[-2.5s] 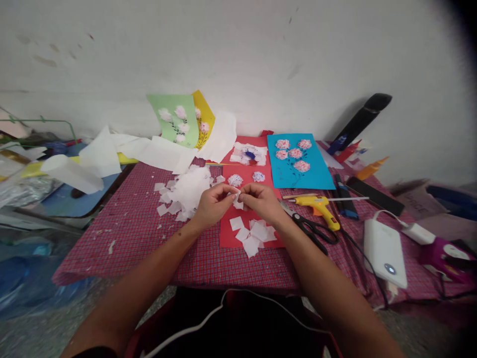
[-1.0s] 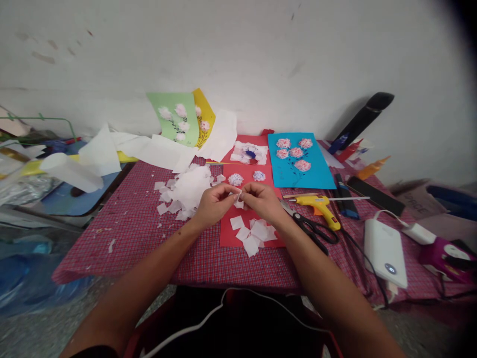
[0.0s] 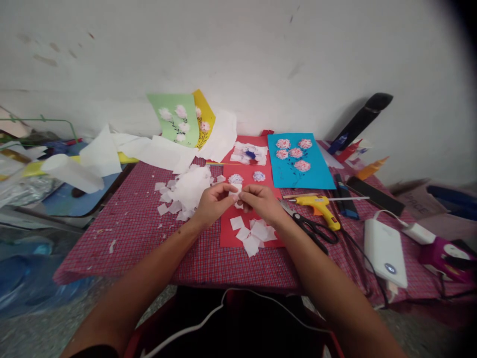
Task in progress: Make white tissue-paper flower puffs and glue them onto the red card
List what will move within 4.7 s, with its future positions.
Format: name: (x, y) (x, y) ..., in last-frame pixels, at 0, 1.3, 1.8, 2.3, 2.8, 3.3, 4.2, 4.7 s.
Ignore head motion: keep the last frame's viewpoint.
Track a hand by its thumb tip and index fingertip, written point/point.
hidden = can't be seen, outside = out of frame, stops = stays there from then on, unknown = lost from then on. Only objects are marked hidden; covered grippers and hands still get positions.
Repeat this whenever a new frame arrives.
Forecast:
white tissue-paper square: (237, 192) (238, 191) (240, 193) (241, 193) (245, 192) (256, 179) (238, 192) (238, 192)
white tissue-paper square: hidden hidden (231, 190) (229, 191) (227, 188) (243, 199) (241, 203) (241, 203)
left hand: (238, 197)/(236, 193) (238, 198)/(237, 196) (229, 189)/(227, 191) (226, 187)/(222, 189) (223, 185)/(218, 186) (238, 203)/(242, 205) (234, 191)/(232, 189) (234, 190)/(230, 191)
right hand: (239, 195)/(243, 203) (240, 196)/(243, 201) (244, 197)/(246, 199) (249, 193)/(251, 196) (254, 192)/(255, 195) (259, 183)/(262, 187) (243, 193)/(247, 198) (246, 190)/(247, 194)

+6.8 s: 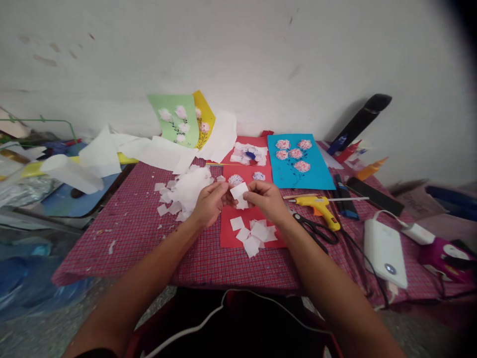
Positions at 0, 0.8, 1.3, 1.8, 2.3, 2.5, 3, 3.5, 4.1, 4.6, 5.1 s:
left hand: (229, 184)/(232, 189) (233, 187)/(232, 191) (233, 187)/(232, 191) (235, 187)/(232, 192) (233, 190)/(235, 193) (237, 195)/(239, 197) (237, 192)/(238, 196) (239, 196)/(236, 197) stops
right hand: (243, 195)/(250, 198) (245, 195)/(251, 200) (240, 200)/(242, 201) (243, 199)/(244, 200) (243, 193)/(246, 196) (239, 194)/(243, 197) (239, 195)/(239, 196) (237, 196)/(237, 196) (237, 196)/(239, 196) (238, 198)/(237, 190) (239, 200)/(240, 199)

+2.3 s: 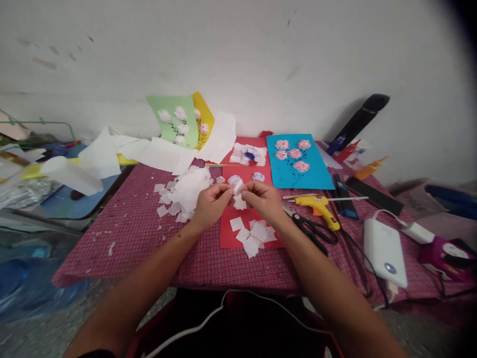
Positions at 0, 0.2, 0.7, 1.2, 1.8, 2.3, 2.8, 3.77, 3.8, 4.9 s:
right hand: (242, 193)/(245, 196) (239, 194)/(242, 197) (239, 195)/(238, 196) (236, 197)/(236, 197) (237, 197)/(238, 196) (237, 199)/(236, 191) (238, 201)/(239, 199) stops

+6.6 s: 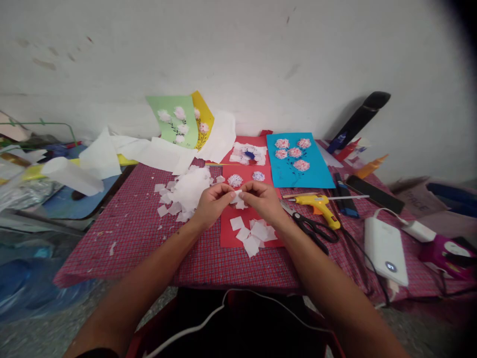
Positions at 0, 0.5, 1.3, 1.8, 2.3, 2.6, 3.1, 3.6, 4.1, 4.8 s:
left hand: (236, 194)/(234, 195) (238, 195)/(238, 198) (237, 194)/(235, 196) (238, 197)/(234, 199) (238, 197)/(234, 199) (237, 196)/(234, 198) (239, 198)/(235, 199) (233, 195)/(231, 192) (236, 197)/(236, 196) (225, 187)/(221, 187)

